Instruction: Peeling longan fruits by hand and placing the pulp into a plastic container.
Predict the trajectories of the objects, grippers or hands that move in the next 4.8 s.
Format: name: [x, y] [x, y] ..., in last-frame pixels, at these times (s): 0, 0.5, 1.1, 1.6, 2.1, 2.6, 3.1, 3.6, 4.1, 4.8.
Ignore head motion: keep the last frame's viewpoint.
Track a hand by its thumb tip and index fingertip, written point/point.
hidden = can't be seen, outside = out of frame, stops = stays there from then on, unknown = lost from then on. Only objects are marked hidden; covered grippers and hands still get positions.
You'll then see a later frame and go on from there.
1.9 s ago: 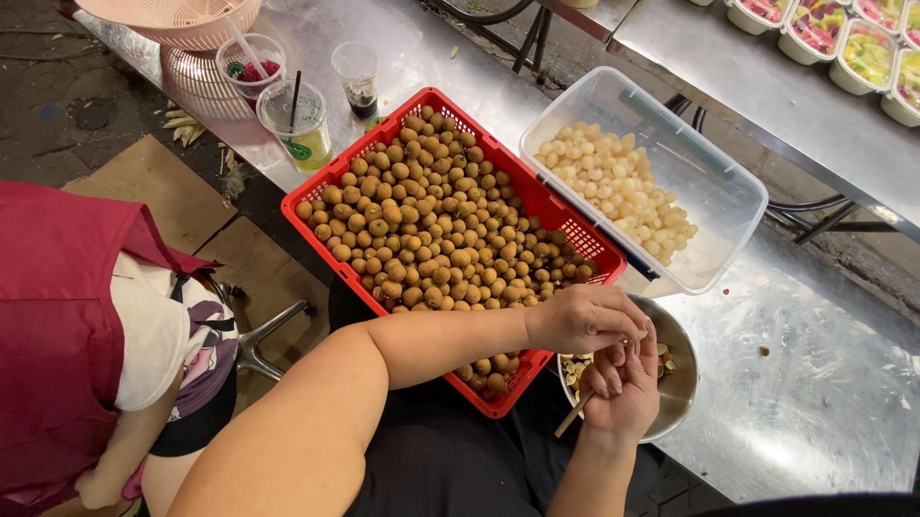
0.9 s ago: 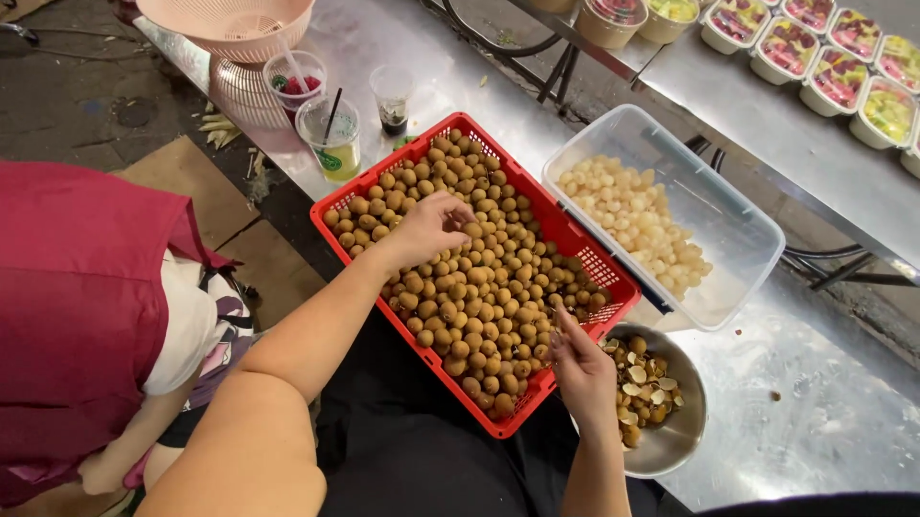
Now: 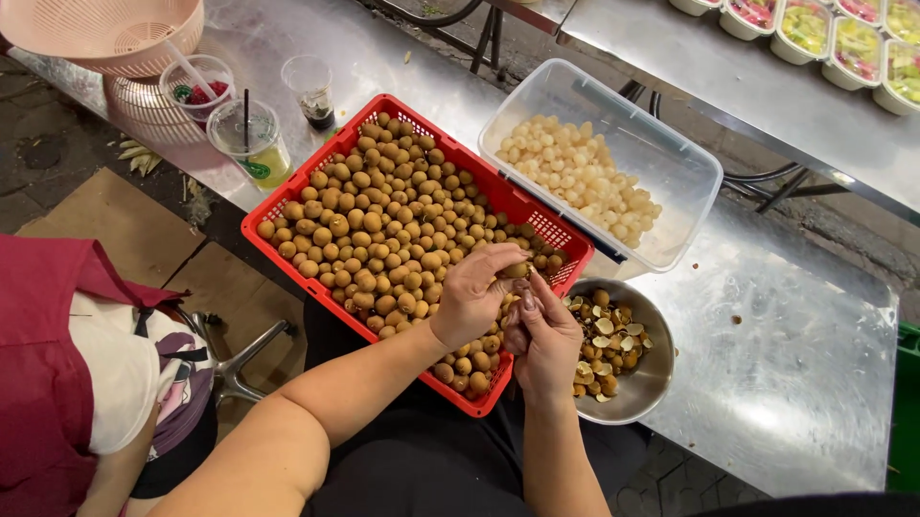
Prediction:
thin wooden-handled peeling tool: [525, 294] [551, 306] [563, 327] [560, 327] hidden hidden hidden hidden hidden [572, 404]
longan fruit: [516, 267] [538, 288] [550, 309] [554, 309] [555, 299] [567, 311] [557, 322] [586, 315] [588, 303] [579, 325]
left hand: [514, 277]/[521, 257] [534, 300]/[544, 276] [548, 306]/[549, 312] [553, 313]/[550, 313] [552, 309]/[562, 295] [569, 309]/[571, 306] [558, 324]/[556, 322] [587, 316]/[583, 311] [585, 307]/[593, 292] [568, 326]/[587, 283]
right hand: [529, 300]/[531, 273] [545, 325]/[555, 288] [567, 345]/[579, 307] [560, 333]/[562, 307] [579, 340]/[587, 315] [569, 331]/[569, 317] [560, 337]/[560, 327] [586, 328]/[588, 329] [601, 346]/[629, 322] [592, 338]/[602, 306]

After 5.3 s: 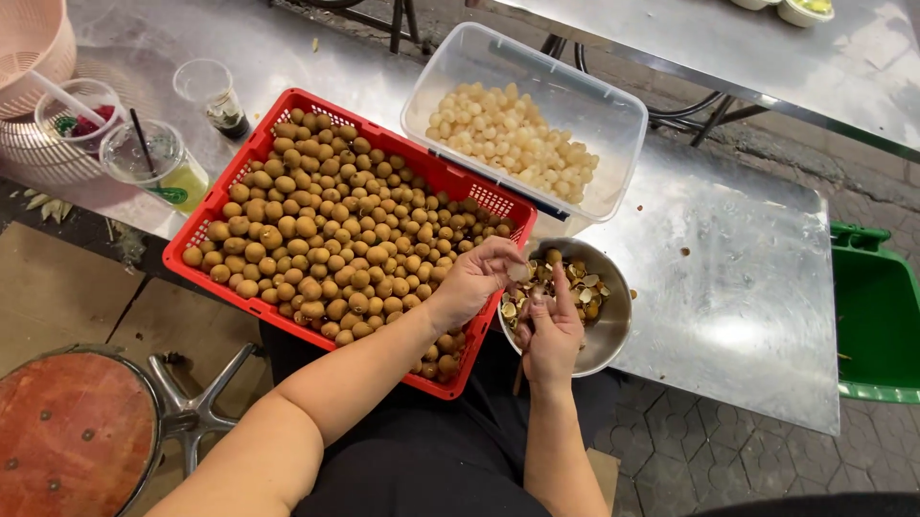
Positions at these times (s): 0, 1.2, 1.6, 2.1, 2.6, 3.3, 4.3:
thin wooden-handled peeling tool: [520, 368] hidden [453, 287] [486, 284] [494, 293] [517, 300] [538, 300]
longan fruit: hidden hidden [430, 259] [475, 256] [484, 264] [510, 274] [531, 277]
left hand: [516, 274]/[521, 264] [354, 290]/[349, 268] [429, 272]/[440, 246] [474, 272]/[481, 242] [489, 281]/[494, 255] [511, 284]/[511, 261] [529, 290]/[535, 270]
right hand: [540, 296]/[555, 266] [557, 299]/[566, 275] [455, 298]/[450, 263] [487, 296]/[487, 262] [498, 302]/[499, 267] [518, 308]/[522, 271] [536, 310]/[542, 274]

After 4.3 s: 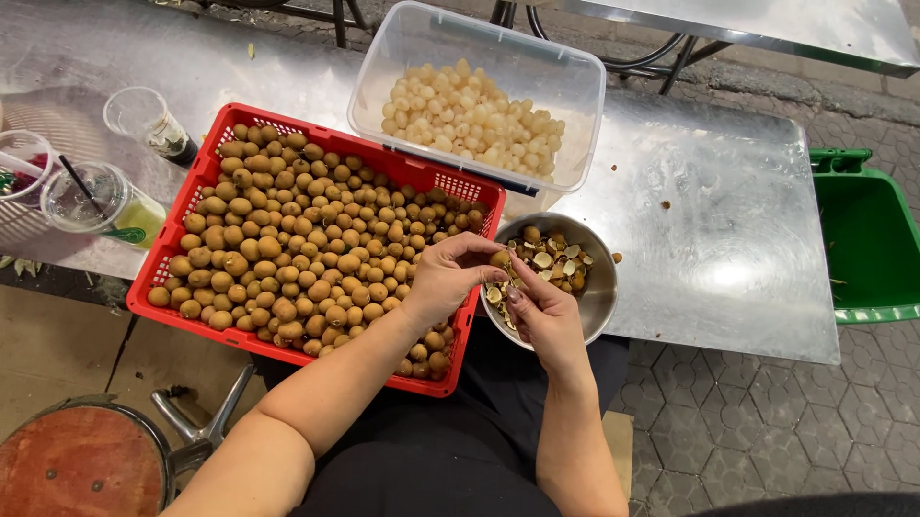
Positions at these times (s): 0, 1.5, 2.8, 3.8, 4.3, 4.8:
thin wooden-handled peeling tool: [510, 281] [514, 279] [586, 343] [522, 352] [525, 334] [520, 338]
longan fruit: [499, 260] [507, 258] [497, 256] [488, 255] [490, 209] [483, 201]
left hand: [499, 273]/[502, 252] [497, 260]/[507, 244] [493, 252]/[500, 249] [486, 263]/[496, 251] [486, 212]/[492, 198] [476, 208]/[479, 183]
right hand: [509, 292]/[511, 255] [515, 286]/[515, 259] [526, 273]/[532, 265] [523, 277]/[525, 250] [523, 267]/[532, 232] [531, 263]/[545, 229]

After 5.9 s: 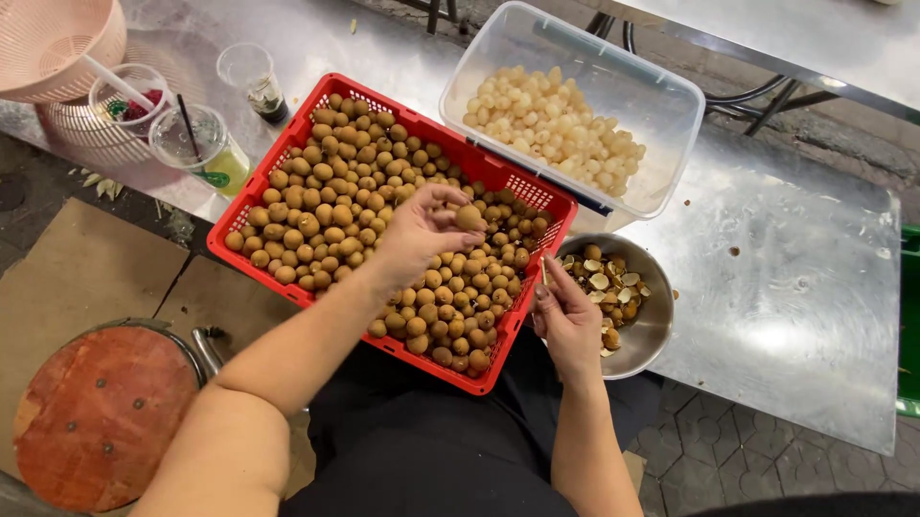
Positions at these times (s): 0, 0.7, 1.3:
thin wooden-handled peeling tool: [543, 277] [541, 311] [592, 380]
longan fruit: [469, 217] [538, 275] [572, 273]
left hand: [470, 238]/[472, 211] [545, 295]/[552, 260] [570, 284]/[585, 250]
right hand: [542, 292]/[551, 258] [548, 316]/[547, 279] [617, 308]/[624, 274]

